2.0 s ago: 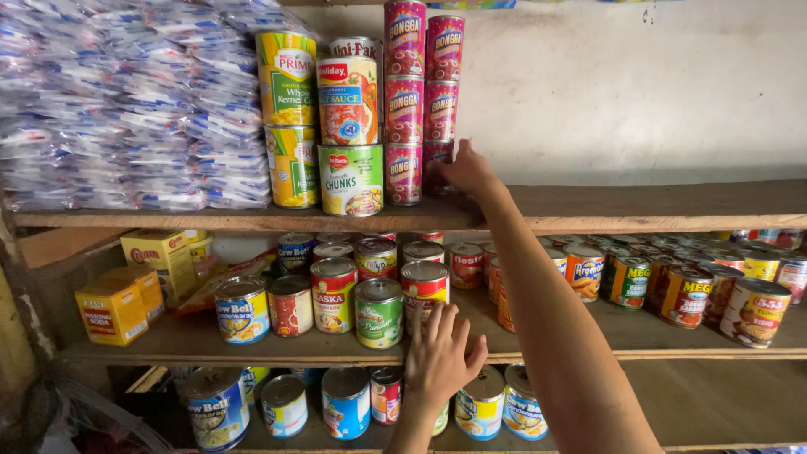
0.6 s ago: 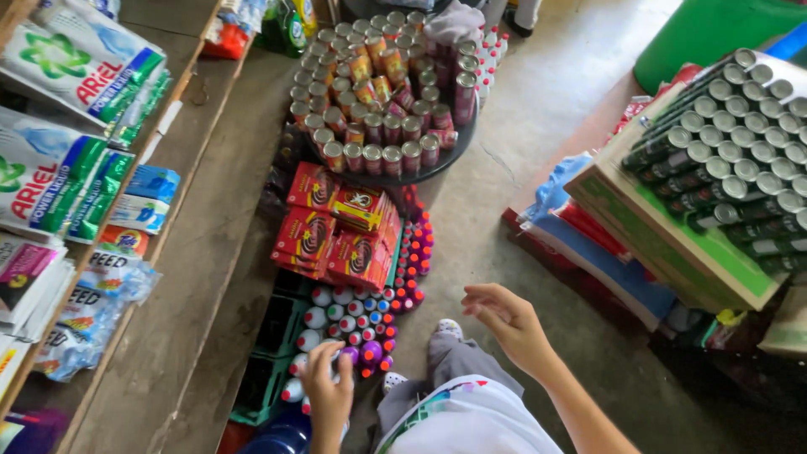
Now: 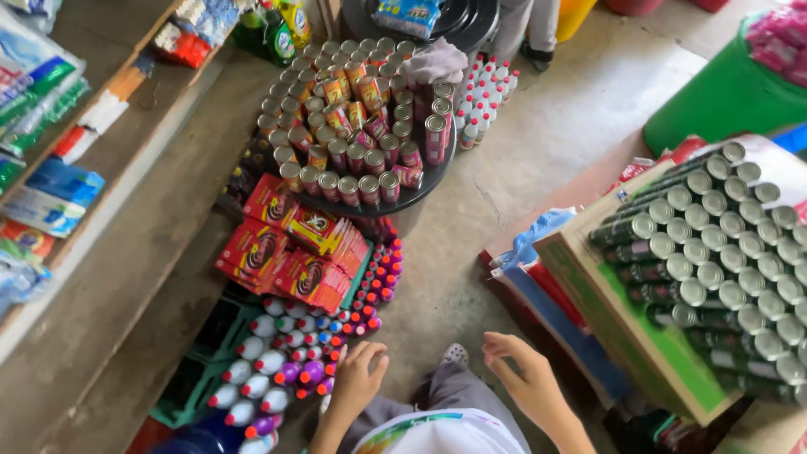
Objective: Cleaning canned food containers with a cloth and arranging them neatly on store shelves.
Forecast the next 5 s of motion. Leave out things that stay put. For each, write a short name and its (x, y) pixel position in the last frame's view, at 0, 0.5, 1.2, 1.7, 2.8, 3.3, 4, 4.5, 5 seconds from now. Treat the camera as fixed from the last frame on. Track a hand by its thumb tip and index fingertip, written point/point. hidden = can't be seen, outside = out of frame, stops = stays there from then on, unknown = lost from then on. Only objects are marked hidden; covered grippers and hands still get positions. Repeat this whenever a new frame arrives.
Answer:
pale lilac cloth: (435, 62) (435, 62) (435, 62) (435, 62) (464, 28) (444, 76) (424, 61) (426, 43) (410, 48)
pink Bongga can: (435, 132) (435, 132) (435, 132) (435, 132) (460, 139) (426, 137) (404, 87) (418, 85) (403, 62)
left hand: (387, 361)/(385, 354) (440, 318)/(436, 311) (424, 195)/(420, 192) (420, 125)/(426, 131) (482, 138)/(447, 142) (424, 140)/(406, 140) (399, 85)/(405, 85) (394, 81)/(402, 78) (421, 57)/(408, 57)
right hand: (489, 363)/(485, 339) (547, 303)/(545, 282) (498, 150)/(496, 146) (464, 93)/(462, 86) (472, 22)/(454, 36) (453, 85)/(444, 85) (434, 90)/(413, 54) (425, 65)/(414, 41) (415, 65)/(403, 41)

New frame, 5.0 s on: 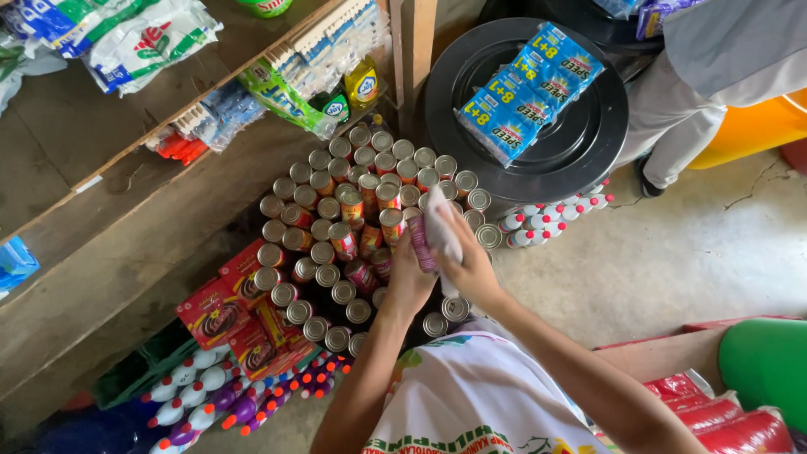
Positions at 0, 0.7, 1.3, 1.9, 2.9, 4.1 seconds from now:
pale lilac cloth: (441, 232) (471, 231) (459, 252) (470, 238) (460, 255) (446, 247)
pink Bongga can: (424, 242) (445, 241) (434, 259) (463, 272) (424, 232) (422, 238)
left hand: (450, 249)/(442, 224) (426, 231)/(445, 222) (436, 266)/(425, 226) (464, 282)/(461, 254) (405, 233)/(434, 220) (429, 236)/(433, 221)
right hand: (437, 256)/(442, 210) (462, 235)/(458, 213) (454, 288)/(439, 250) (470, 228)/(455, 219) (462, 288)/(457, 241) (444, 275)/(441, 233)

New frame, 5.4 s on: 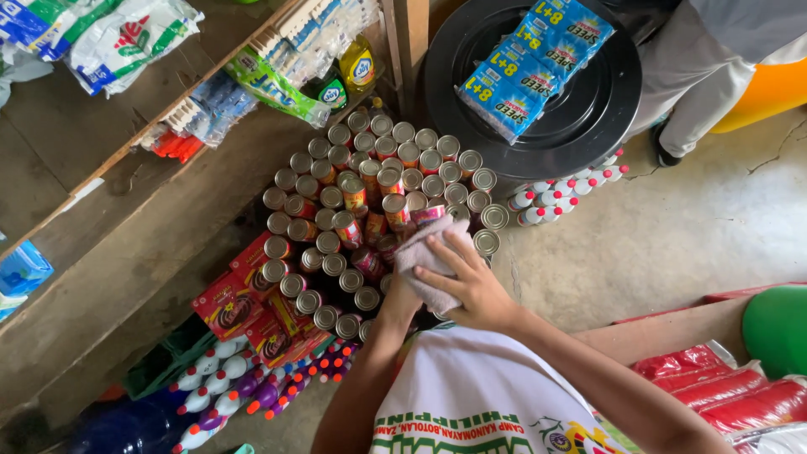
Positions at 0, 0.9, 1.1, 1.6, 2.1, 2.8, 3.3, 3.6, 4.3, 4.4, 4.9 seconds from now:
pale lilac cloth: (430, 262) (446, 252) (450, 271) (468, 291) (474, 269) (475, 242) (448, 262) stops
pink Bongga can: (429, 217) (427, 269) (423, 271) (437, 278) (428, 282) (435, 300) (392, 359) (325, 415) outside outside outside
left hand: (429, 246)/(443, 228) (449, 284)/(430, 245) (442, 286)/(421, 246) (446, 298)/(432, 264) (436, 289)/(416, 266) (412, 309)/(416, 285) (371, 371)/(365, 352) (301, 449)/(304, 411) outside outside outside
right hand: (448, 302)/(421, 265) (448, 286)/(434, 250) (447, 306)/(437, 271) (464, 250)/(442, 259) (467, 275)/(469, 251) (460, 279)/(443, 250) (407, 367)/(380, 341) (336, 426)/(319, 407) outside outside outside

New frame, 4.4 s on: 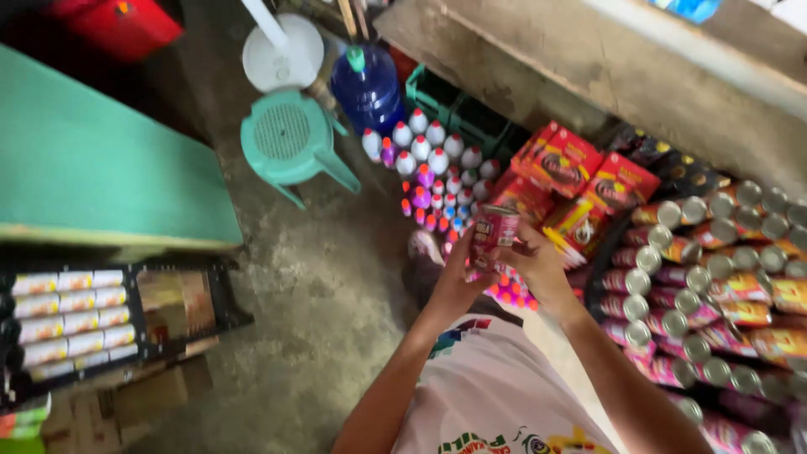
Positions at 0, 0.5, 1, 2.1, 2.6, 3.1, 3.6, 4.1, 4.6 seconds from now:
pink Bongga can: (494, 238) (523, 98) outside hidden hidden hidden hidden hidden hidden
left hand: (497, 277)/(478, 225) (499, 152)/(497, 80) outside outside outside outside outside unknown
right hand: (496, 255)/(492, 227) (516, 124)/(531, 86) outside unknown

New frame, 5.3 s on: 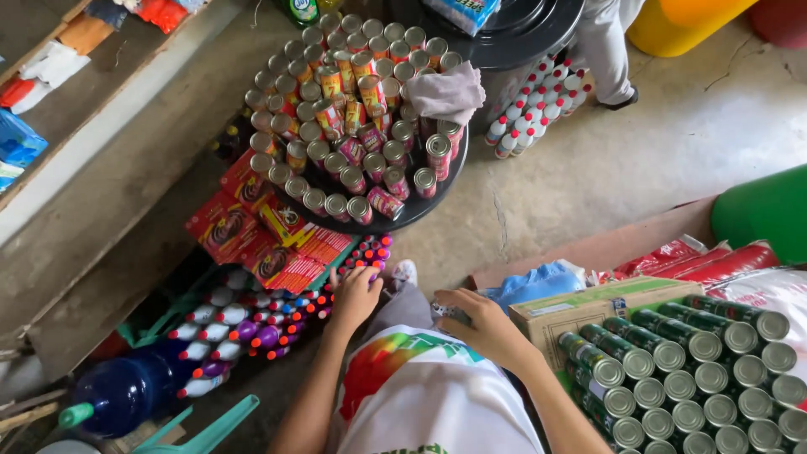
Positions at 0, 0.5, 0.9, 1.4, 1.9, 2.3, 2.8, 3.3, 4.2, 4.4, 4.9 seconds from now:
pale lilac cloth: (445, 93) (445, 93) (447, 81) (489, 56) (512, 23) (542, 32) outside outside outside outside outside
pink Bongga can: (438, 151) (438, 151) (438, 151) (438, 151) (438, 151) (447, 160) (458, 172) (412, 116) (441, 70) (447, 59) (471, 72)
left hand: (378, 279)/(375, 272) (414, 187)/(415, 192) (434, 123)/(433, 140) (488, 109)/(486, 109) (469, 99)/(464, 103) (508, 98)/(499, 98) (473, 168)/(443, 154) (414, 91)/(401, 88) (445, 6)/outside (428, 33)/(441, 34) (450, 49)/(473, 43)
right hand: (440, 324)/(436, 297) (497, 256)/(496, 238) (476, 165)/(478, 148) (518, 107)/(511, 104) (539, 65)/(515, 72) (551, 82)/(524, 83) (542, 10)/(504, 30) (462, 87)/(426, 48) (460, 73)/(438, 36) (466, 29)/(456, 21) (498, 57)/(494, 58)

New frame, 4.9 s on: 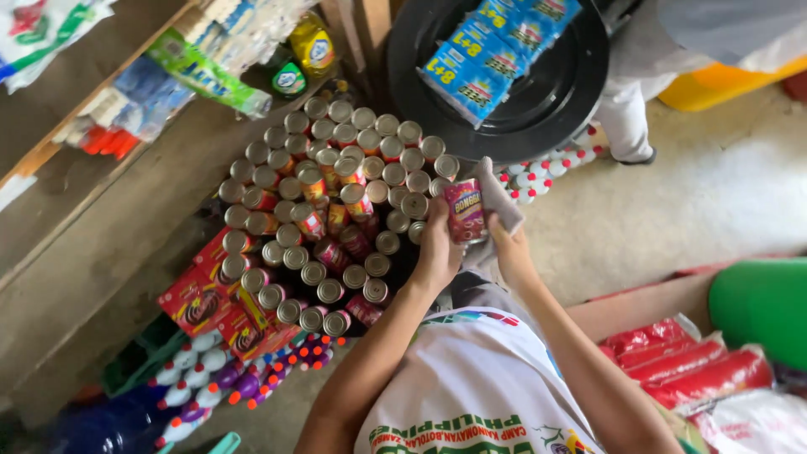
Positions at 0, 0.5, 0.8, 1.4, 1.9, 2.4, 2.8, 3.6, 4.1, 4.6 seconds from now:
pale lilac cloth: (499, 198) (486, 203) (456, 204) (486, 183) (487, 164) (513, 181) (504, 194) (479, 212) (487, 202) (471, 197)
pink Bongga can: (465, 211) (455, 221) (453, 216) (448, 206) (465, 199) (463, 201) (470, 213) (425, 196) (427, 193) (432, 196)
left hand: (440, 201)/(468, 193) (449, 204)/(476, 202) (456, 200)/(476, 179) (440, 184)/(460, 189) (485, 197)/(485, 178) (490, 214)/(475, 166) (497, 226)/(486, 182) (423, 186)/(446, 184) (422, 181)/(447, 176) (442, 190)/(450, 175)
right hand: (495, 217)/(493, 197) (474, 232)/(485, 187) (464, 238)/(453, 199) (475, 212)/(480, 167) (503, 182)/(485, 177) (518, 218)/(503, 179) (496, 181)/(487, 168) (467, 246)/(464, 193) (479, 222)/(478, 184) (456, 229)/(459, 189)

